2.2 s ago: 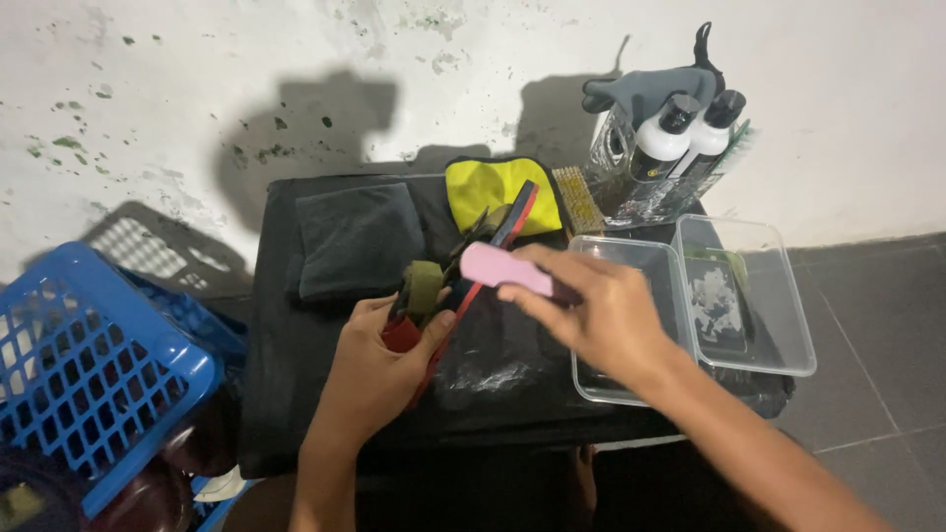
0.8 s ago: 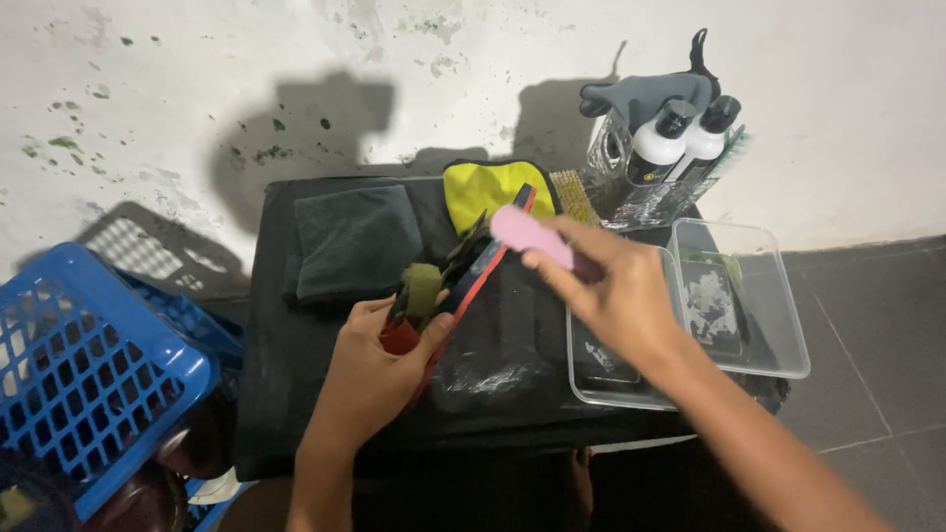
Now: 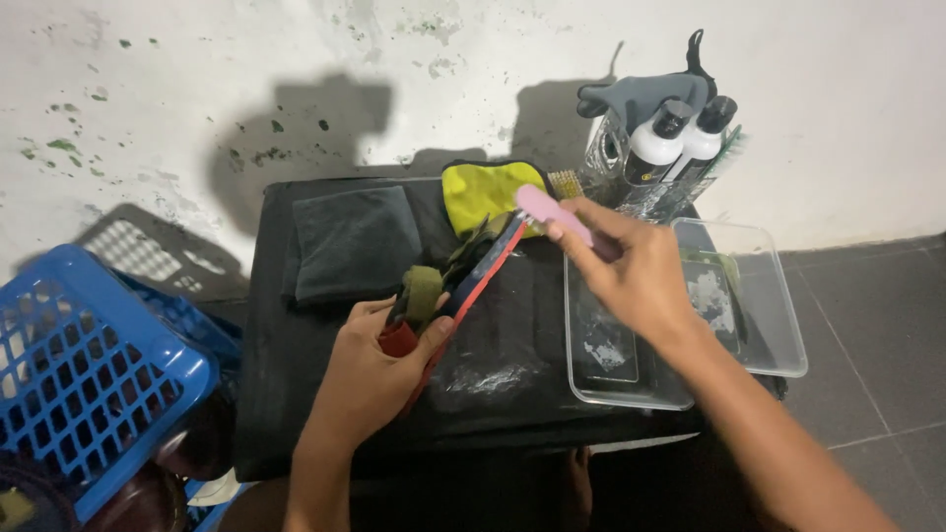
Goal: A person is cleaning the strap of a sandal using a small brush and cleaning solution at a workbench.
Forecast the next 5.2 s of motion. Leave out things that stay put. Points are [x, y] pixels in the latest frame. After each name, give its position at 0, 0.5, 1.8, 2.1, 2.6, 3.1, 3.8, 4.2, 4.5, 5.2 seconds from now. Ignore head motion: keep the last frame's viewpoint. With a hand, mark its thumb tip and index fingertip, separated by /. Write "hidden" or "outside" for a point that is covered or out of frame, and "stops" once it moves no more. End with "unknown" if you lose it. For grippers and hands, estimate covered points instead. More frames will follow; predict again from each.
small pink brush: [562, 222] [570, 209] [557, 225] [547, 243] [553, 230] [557, 226] [564, 216] [562, 216] [560, 223] [551, 232]
right hand: [555, 233]/[553, 203] [566, 221]/[570, 189] [549, 238]/[551, 201] [536, 261]/[544, 215] [546, 248]/[548, 209] [543, 242]/[547, 218] [556, 230]/[564, 193] [554, 230]/[557, 198] [551, 238]/[553, 198] [540, 251]/[542, 211]

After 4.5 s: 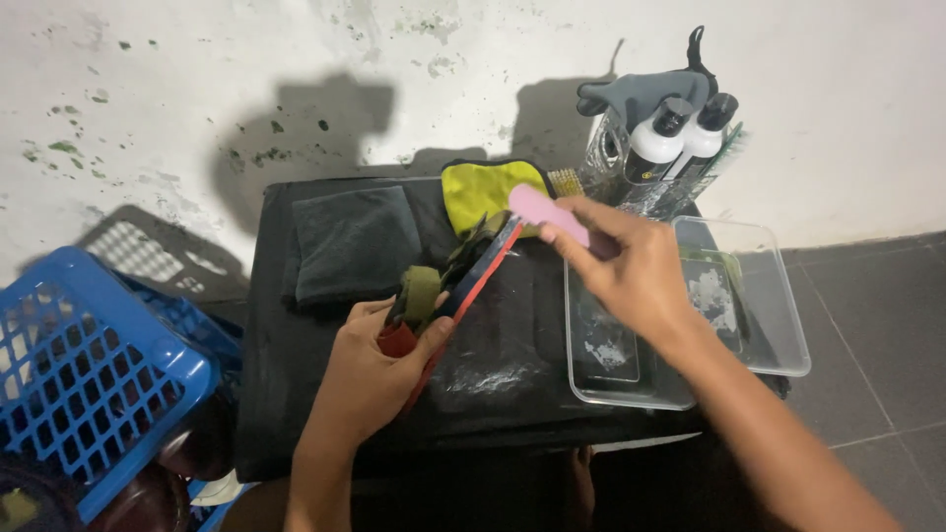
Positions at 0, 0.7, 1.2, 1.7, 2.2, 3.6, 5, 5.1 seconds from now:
small pink brush: [559, 222] [550, 231] [545, 231] [554, 221] [540, 241] [505, 277] [552, 225] [534, 250]
right hand: [549, 237]/[552, 196] [539, 249]/[541, 210] [534, 249]/[542, 204] [542, 235]/[550, 208] [530, 260]/[534, 215] [499, 296]/[502, 247] [540, 243]/[548, 216] [524, 271]/[530, 224]

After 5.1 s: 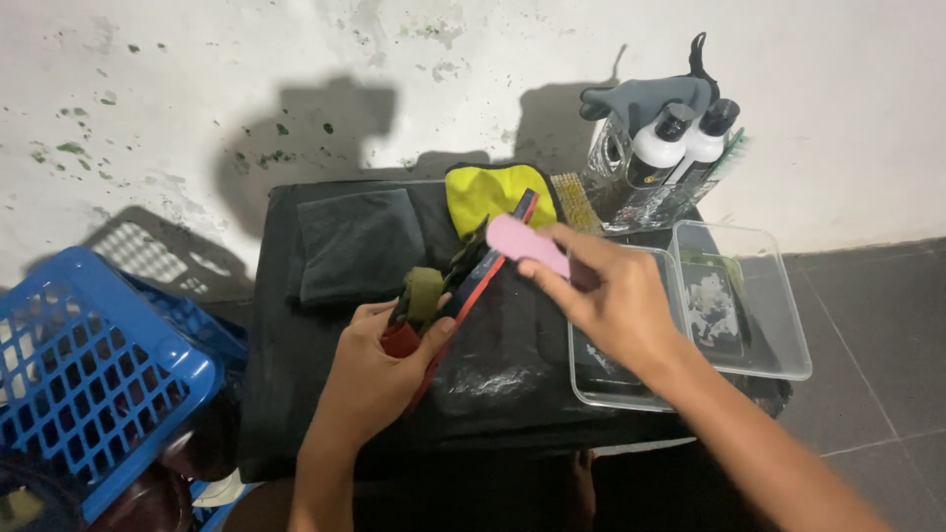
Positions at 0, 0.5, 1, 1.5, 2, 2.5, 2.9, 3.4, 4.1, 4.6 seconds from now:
small pink brush: [538, 253] [568, 217] [571, 212] [563, 225] [569, 214] [567, 224] [574, 208] [565, 221] [561, 227] [569, 216]
right hand: [528, 274]/[533, 227] [560, 228]/[561, 197] [567, 219]/[570, 191] [555, 241]/[561, 201] [562, 228]/[565, 195] [559, 236]/[563, 201] [568, 217]/[569, 197] [560, 227]/[547, 206] [554, 237]/[550, 204] [563, 227]/[561, 196]

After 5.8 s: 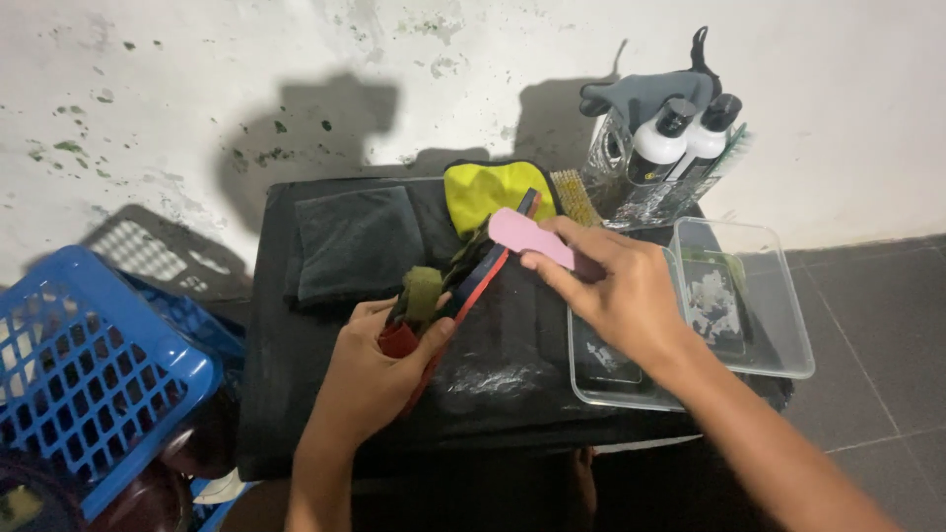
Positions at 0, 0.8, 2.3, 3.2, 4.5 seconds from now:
small pink brush: [542, 244] [546, 238] [537, 246] [567, 223] [533, 257]
left hand: [447, 330]/[449, 297] [448, 329]/[450, 296] [450, 325]/[451, 295] [448, 327]/[449, 301] [461, 319]/[440, 337]
right hand: [533, 268]/[545, 222] [536, 259]/[548, 213] [528, 270]/[542, 220] [554, 241]/[567, 202] [521, 272]/[535, 230]

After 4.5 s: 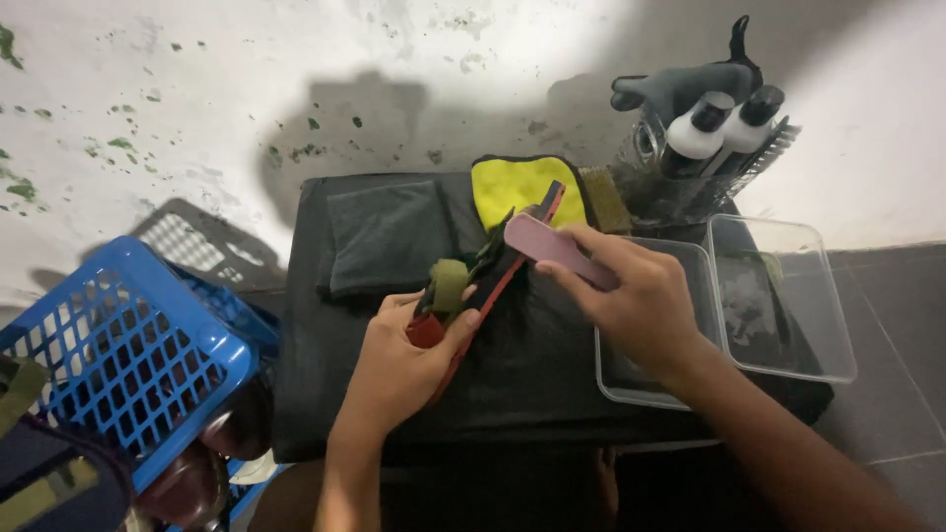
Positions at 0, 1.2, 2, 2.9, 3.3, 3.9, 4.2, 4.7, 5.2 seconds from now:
small pink brush: [560, 253] [544, 264] [563, 245] [590, 210] [592, 211] [601, 198] [603, 198] [572, 236] [572, 234]
left hand: [487, 312]/[465, 331] [474, 319]/[473, 288] [478, 317]/[460, 331] [474, 317]/[472, 289] stops
right hand: [547, 267]/[563, 225] [538, 283]/[541, 236] [553, 265]/[563, 229] [579, 225]/[590, 191] [584, 226]/[586, 188] [593, 209]/[597, 184] [596, 209]/[601, 179] [560, 257]/[573, 212] [561, 256]/[579, 206]

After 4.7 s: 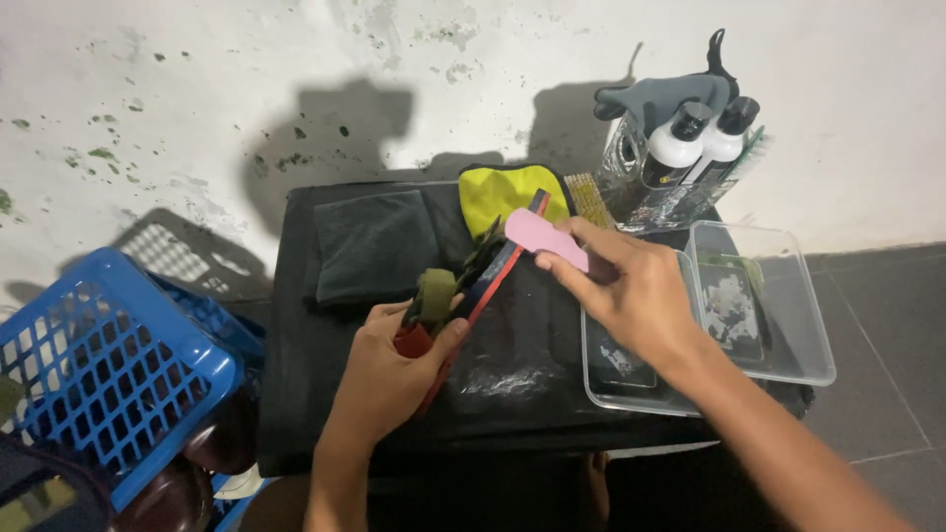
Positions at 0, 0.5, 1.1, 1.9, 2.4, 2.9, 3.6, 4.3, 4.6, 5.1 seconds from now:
small pink brush: [557, 244] [557, 242] [521, 288] [517, 293] [540, 264] [541, 264] [574, 223] [576, 214] [570, 231] [553, 248]
left hand: [463, 327]/[464, 298] [464, 328]/[462, 299] [462, 324]/[456, 326] [461, 322]/[454, 314] [461, 323]/[456, 328] [462, 323]/[460, 315] stops
right hand: [546, 264]/[558, 221] [547, 264]/[564, 215] [513, 310]/[518, 263] [508, 316]/[516, 266] [534, 282]/[541, 238] [535, 278]/[547, 232] [564, 242]/[573, 202] [569, 226]/[570, 191] [562, 249]/[571, 211] [543, 270]/[556, 221]

